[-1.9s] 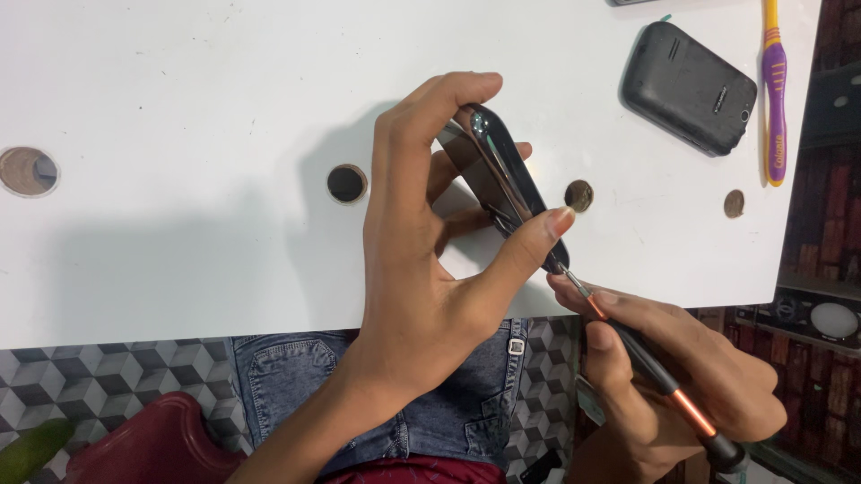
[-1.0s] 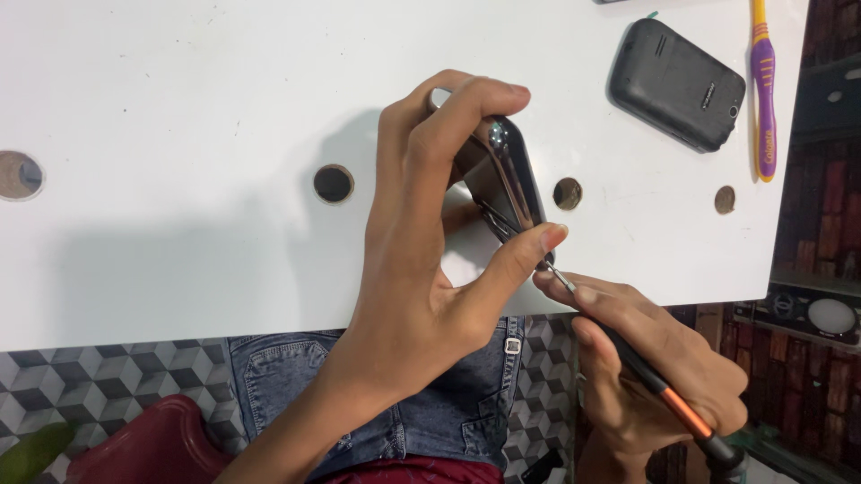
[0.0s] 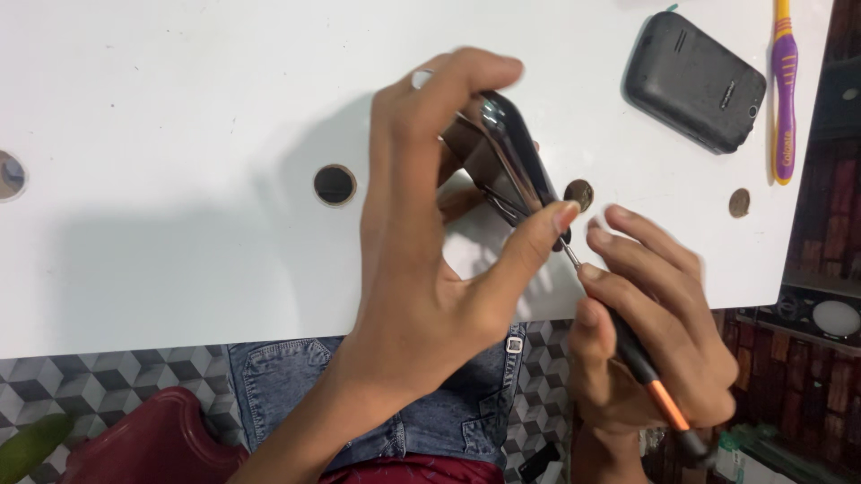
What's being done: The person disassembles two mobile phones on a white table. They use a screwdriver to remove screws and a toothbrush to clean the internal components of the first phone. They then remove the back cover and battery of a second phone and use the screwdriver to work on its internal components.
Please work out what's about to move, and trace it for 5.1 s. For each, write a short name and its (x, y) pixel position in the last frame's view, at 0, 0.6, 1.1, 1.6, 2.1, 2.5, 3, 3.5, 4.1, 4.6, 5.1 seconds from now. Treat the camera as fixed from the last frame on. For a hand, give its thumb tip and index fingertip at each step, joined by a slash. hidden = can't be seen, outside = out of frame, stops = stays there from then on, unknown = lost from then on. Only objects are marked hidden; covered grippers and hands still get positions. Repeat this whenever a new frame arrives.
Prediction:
black mobile phone with silver rim: (500, 164) (506, 172) (508, 177) (524, 186) (523, 193) (534, 194) (555, 190) (552, 178) (546, 199) (481, 127) (474, 121)
black and orange screwdriver: (632, 350) (720, 326) (665, 333) (727, 315) (687, 349) (661, 346) (653, 356) (665, 340) (660, 284) (648, 289) (650, 290)
glossy black phone back cover: (530, 161) (534, 178) (533, 178) (553, 185) (548, 191) (565, 194) (600, 179) (603, 161) (592, 213) (508, 123) (497, 113)
left hand: (563, 207)/(493, 85) (555, 240)/(515, 120) (555, 245)/(519, 118) (570, 258)/(540, 148) (573, 261)/(553, 132) (579, 262)/(574, 126) (580, 253)/(593, 133) (589, 245)/(606, 94) (597, 252)/(539, 69) (522, 153)/outside (505, 138)/outside
right hand: (594, 286)/(593, 272) (666, 290)/(641, 247) (601, 268)/(601, 245) (653, 286)/(633, 254) (573, 250)/(593, 201) (587, 269)/(602, 235) (572, 251)/(593, 191) (620, 280)/(629, 242) (614, 235)/(616, 207) (588, 239)/(592, 214) (587, 245)/(592, 220)

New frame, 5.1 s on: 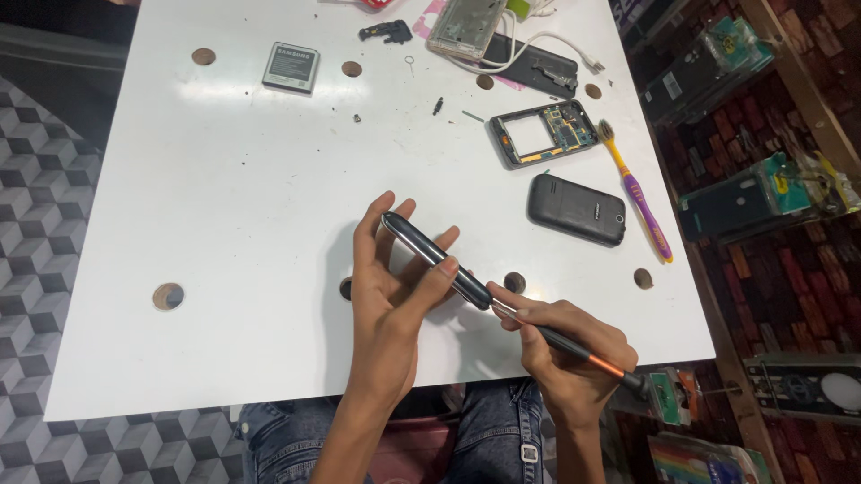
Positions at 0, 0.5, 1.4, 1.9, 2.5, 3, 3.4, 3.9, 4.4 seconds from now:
black mobile phone with silver rim: (430, 261) (430, 266) (447, 273) (444, 280) (450, 284) (418, 273) (398, 237) (404, 263) (411, 274)
black and orange screwdriver: (566, 344) (555, 370) (537, 307) (516, 327) (548, 281) (561, 226) (532, 222) (463, 291) (515, 276)
glossy black phone back cover: (439, 255) (435, 260) (452, 270) (450, 275) (471, 228) (492, 191) (471, 189) stops
red phone battery: hidden hidden hidden hidden (468, 299) (414, 288) (399, 245) (408, 270) (426, 273)
left hand: (446, 267)/(390, 197) (450, 264)/(393, 196) (475, 304)/(427, 203) (466, 297)/(411, 206) (465, 309)/(424, 215) (421, 265)/(413, 219) (408, 229)/(389, 167) (346, 275)/(359, 197) (397, 303)/(405, 243)
right hand: (520, 322)/(518, 306) (513, 331)/(512, 319) (488, 340)/(480, 281) (485, 316)/(476, 273) (526, 252)/(518, 220) (528, 218)/(528, 191) (499, 227)/(506, 196) (416, 312)/(439, 253) (476, 301)/(473, 250)

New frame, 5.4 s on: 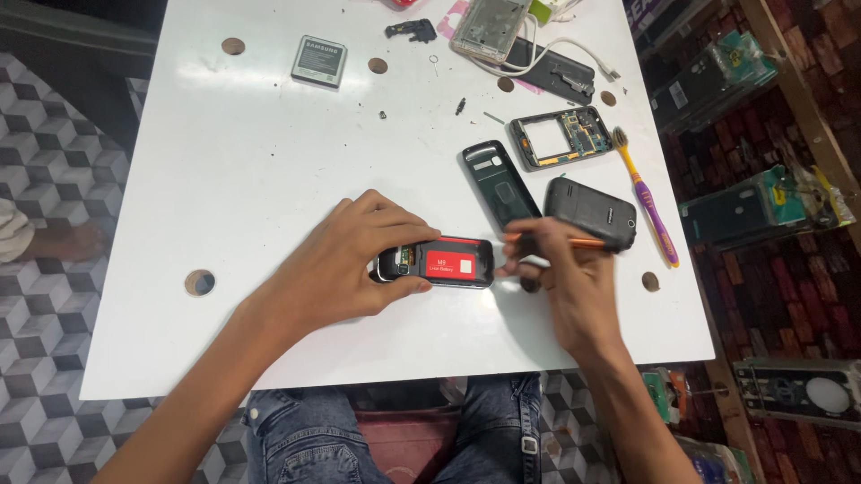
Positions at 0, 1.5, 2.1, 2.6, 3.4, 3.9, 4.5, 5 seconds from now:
black mobile phone with silver rim: (435, 262) (435, 269) (441, 269) (441, 269) (441, 269) (441, 269) (450, 275) (446, 280)
black and orange screwdriver: (558, 242) (564, 223) (631, 234) (679, 249) (647, 263) (591, 281) (537, 290) (529, 280)
glossy black phone back cover: (500, 188) (500, 188) (500, 188) (519, 212) (430, 142) (420, 145) stops
red phone battery: (451, 261) (446, 263) (433, 239) (513, 195) (416, 144) (403, 148) stops
left hand: (423, 294)/(435, 241) (429, 309)/(413, 258) (431, 272)/(425, 212) (453, 203)/(508, 171) (399, 162)/(384, 148) (432, 322)/(417, 223) (437, 317)/(404, 234) (429, 316)/(416, 238)
right hand: (551, 227)/(519, 225) (546, 200)/(516, 216) (614, 206)/(582, 215) (669, 225)/(637, 233) (623, 242)/(596, 248) (542, 277)/(537, 268) (470, 308)/(483, 299) (474, 319)/(486, 280)

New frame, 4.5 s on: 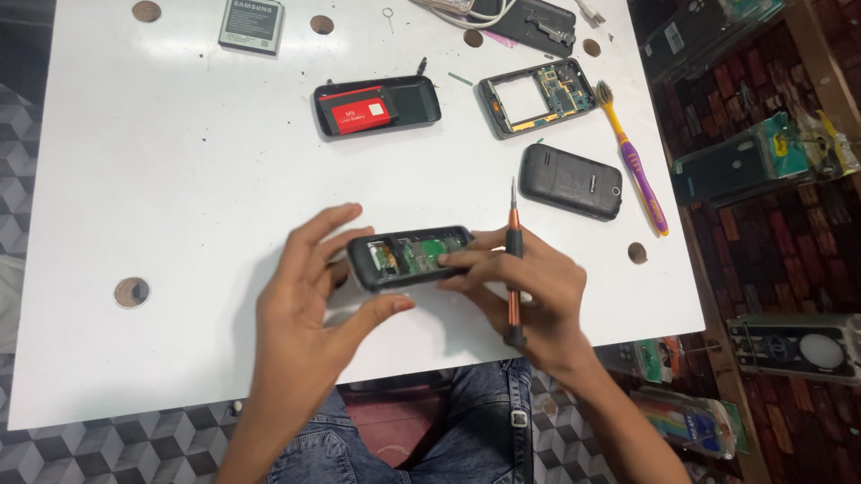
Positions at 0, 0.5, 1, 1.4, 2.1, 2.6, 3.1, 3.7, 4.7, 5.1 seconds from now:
black mobile phone with silver rim: (413, 258) (409, 264) (428, 268) (417, 279) (424, 273) (420, 273) (424, 273) stops
black and orange screwdriver: (514, 266) (505, 257) (592, 275) (577, 265) (544, 311) (511, 328) (521, 306) (505, 303) (512, 291) (519, 289)
left hand: (404, 304)/(359, 213) (395, 302)/(374, 217) (405, 318)/(394, 248) (456, 326)/(465, 262) (414, 325)/(479, 288) (418, 326)/(478, 286) (411, 330)/(477, 292) (415, 326)/(478, 289) (416, 320)/(482, 289) (417, 318)/(478, 291)
right hand: (442, 290)/(454, 280) (445, 303)/(457, 258) (571, 285)/(591, 260) (572, 266)/(646, 220) (530, 309)/(609, 292) (481, 342)/(549, 327) (502, 323)/(567, 279) (501, 313)/(546, 280) (502, 318)/(556, 263) (511, 309)/(565, 265)

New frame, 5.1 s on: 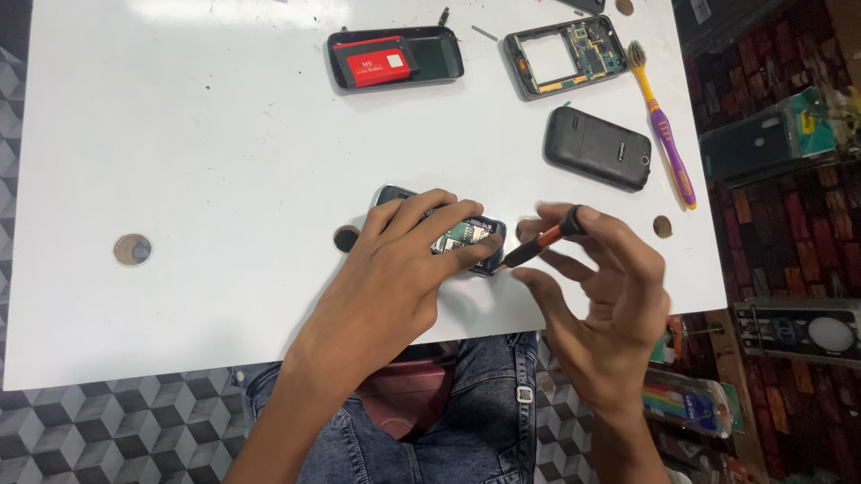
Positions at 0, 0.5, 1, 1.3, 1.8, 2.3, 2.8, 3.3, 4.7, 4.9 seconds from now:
black and orange screwdriver: (538, 243) (539, 244) (540, 249) (535, 247) (545, 247) (547, 250) (532, 252) (546, 237) (630, 219) (682, 216)
left hand: (429, 275)/(493, 249) (431, 272)/(492, 244) (427, 275)/(493, 241) (424, 278)/(491, 247) (428, 278)/(490, 239) (425, 279)/(488, 239) (423, 279)/(491, 238) (426, 281)/(489, 237) (487, 292)/(470, 289) (472, 277)/(462, 275)
right hand: (528, 266)/(590, 216) (514, 261)/(588, 209) (523, 268)/(583, 221) (508, 269)/(577, 217) (521, 265)/(598, 218) (521, 270)/(600, 227) (508, 269)/(578, 222) (523, 253)/(605, 198) (612, 222)/(717, 178) (663, 216)/(769, 198)

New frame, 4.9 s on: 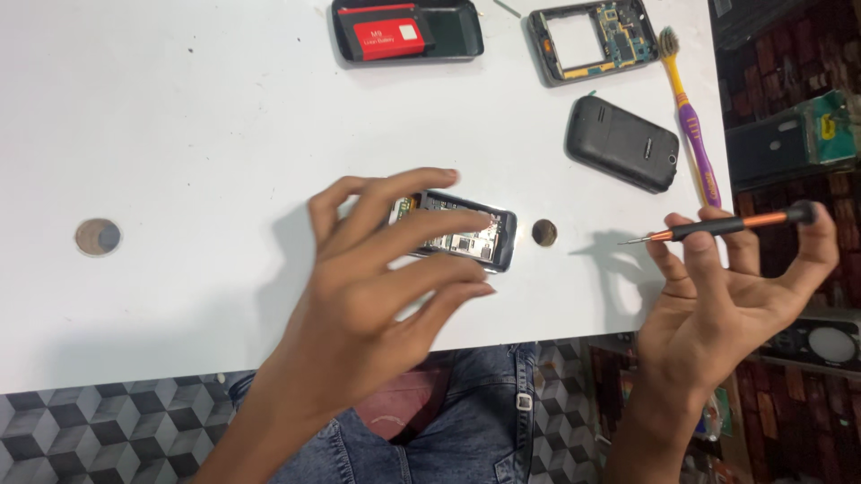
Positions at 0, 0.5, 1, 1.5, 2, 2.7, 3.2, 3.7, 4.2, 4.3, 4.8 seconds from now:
black mobile phone with silver rim: (449, 230) (449, 230) (449, 230) (449, 230) (449, 230) (449, 230) (443, 226) (467, 233) stops
black and orange screwdriver: (713, 227) (672, 226) (664, 224) (656, 232) (648, 232) (647, 233) (661, 234) (656, 231) stops
glossy black phone back cover: (408, 31) (408, 31) (408, 31) (446, 36) (406, 60) (390, 56) (368, 52) stops
red phone battery: (387, 34) (387, 34) (387, 34) hidden hidden (359, 75) (327, 67) stops
left hand: (487, 290)/(475, 286) (204, 112)/(225, 108) (239, 91)/(237, 84) (431, 51)/(451, 49) (391, 45)/(399, 51) (381, 46)/(382, 30) (449, 284)/(455, 204) (480, 295)/(503, 213) (477, 284)/(489, 216) stops
right hand: (693, 227)/(811, 213) (649, 233)/(757, 216) (636, 231)/(740, 210) (635, 239)/(730, 212) (630, 241)/(727, 210) (628, 242)/(723, 213) (636, 243)/(750, 212) (627, 240)/(744, 191) (627, 241)/(737, 198) stops

